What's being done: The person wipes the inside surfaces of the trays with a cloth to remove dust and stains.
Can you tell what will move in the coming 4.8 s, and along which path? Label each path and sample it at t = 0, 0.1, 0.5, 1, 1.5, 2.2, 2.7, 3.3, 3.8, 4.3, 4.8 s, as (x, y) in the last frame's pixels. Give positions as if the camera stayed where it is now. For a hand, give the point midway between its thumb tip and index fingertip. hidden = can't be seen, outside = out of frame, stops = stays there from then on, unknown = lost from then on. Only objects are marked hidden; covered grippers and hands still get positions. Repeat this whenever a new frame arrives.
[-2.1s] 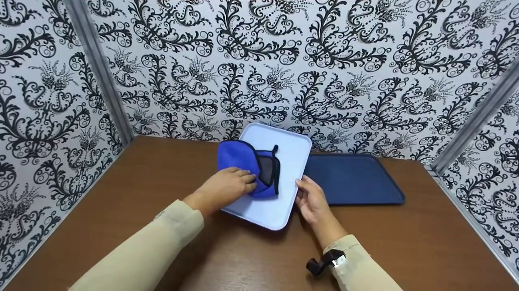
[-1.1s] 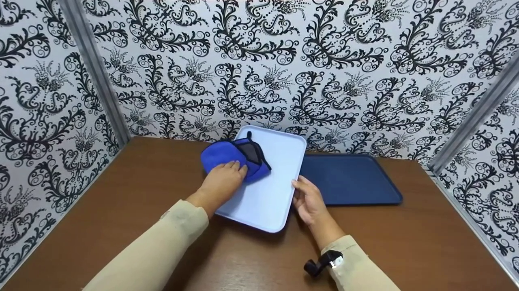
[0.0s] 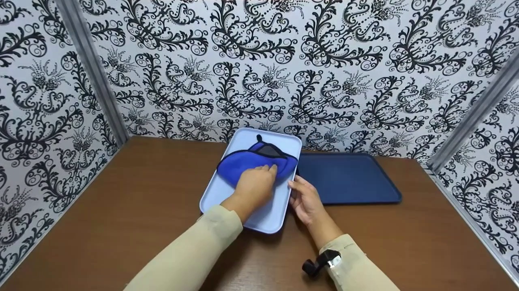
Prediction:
blue cloth with black trim: (256, 162) (257, 163) (262, 160) (262, 156) (248, 149) (231, 142) (230, 142) (235, 147) (249, 152) (256, 151) (252, 150)
left hand: (274, 176) (276, 176) (281, 177) (272, 175) (258, 167) (241, 157) (242, 151) (253, 155) (269, 159) (274, 166) (263, 169)

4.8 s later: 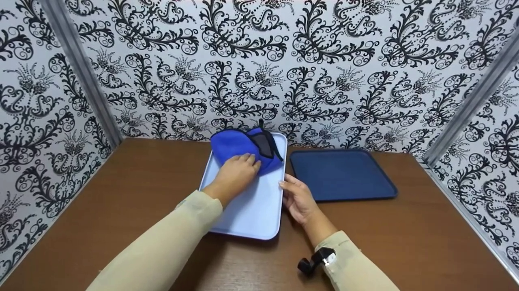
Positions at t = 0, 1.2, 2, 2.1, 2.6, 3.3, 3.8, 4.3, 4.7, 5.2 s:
blue cloth with black trim: (246, 149) (228, 149) (239, 158) (242, 158) (251, 161) (251, 158) (239, 156) (234, 158) (234, 163) (243, 168)
left hand: (258, 167) (238, 165) (257, 168) (260, 170) (270, 176) (260, 178) (249, 175) (245, 175) (250, 177) (262, 181)

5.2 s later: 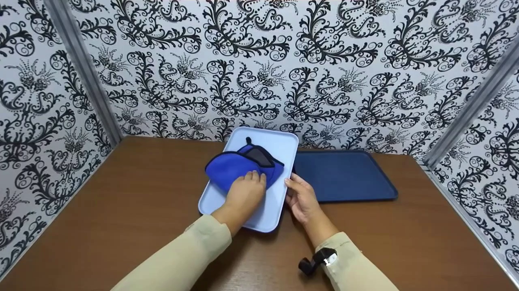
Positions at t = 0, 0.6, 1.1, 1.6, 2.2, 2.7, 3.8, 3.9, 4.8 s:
light blue tray: (251, 179) (251, 179) (250, 179) (252, 177) (254, 177) (255, 176) (255, 176) (255, 175) (262, 172)
blue cloth with black trim: (244, 167) (253, 170) (249, 171) (239, 169) (232, 171) (240, 176) (250, 181) (247, 179) (229, 180)
left hand: (263, 181) (269, 187) (261, 192) (249, 190) (243, 190) (256, 194) (260, 202) (256, 201) (240, 198)

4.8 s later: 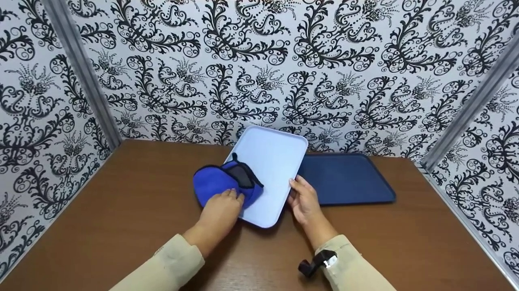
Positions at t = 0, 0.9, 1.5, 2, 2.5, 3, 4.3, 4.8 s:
light blue tray: (260, 175) (260, 174) (260, 174) (261, 174) (261, 174) (260, 175) (245, 181) (245, 182)
blue cloth with black trim: (228, 184) (247, 192) (244, 193) (234, 190) (227, 186) (225, 179) (215, 174) (214, 175)
left hand: (239, 201) (263, 213) (254, 216) (242, 211) (232, 206) (217, 178) (201, 171) (199, 170)
right hand: (291, 179) (292, 179) (293, 180) (293, 180) (293, 179) (293, 180) (278, 178) (279, 182)

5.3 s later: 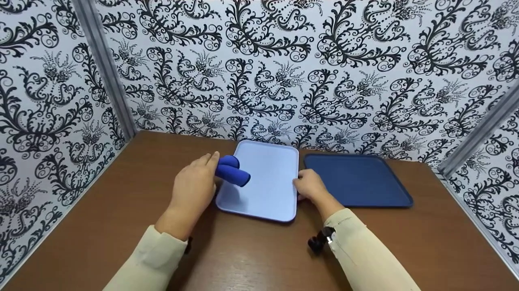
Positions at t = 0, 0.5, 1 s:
blue cloth with black trim: (230, 171) (223, 163) (216, 159)
left hand: (216, 166) (209, 156) (205, 150)

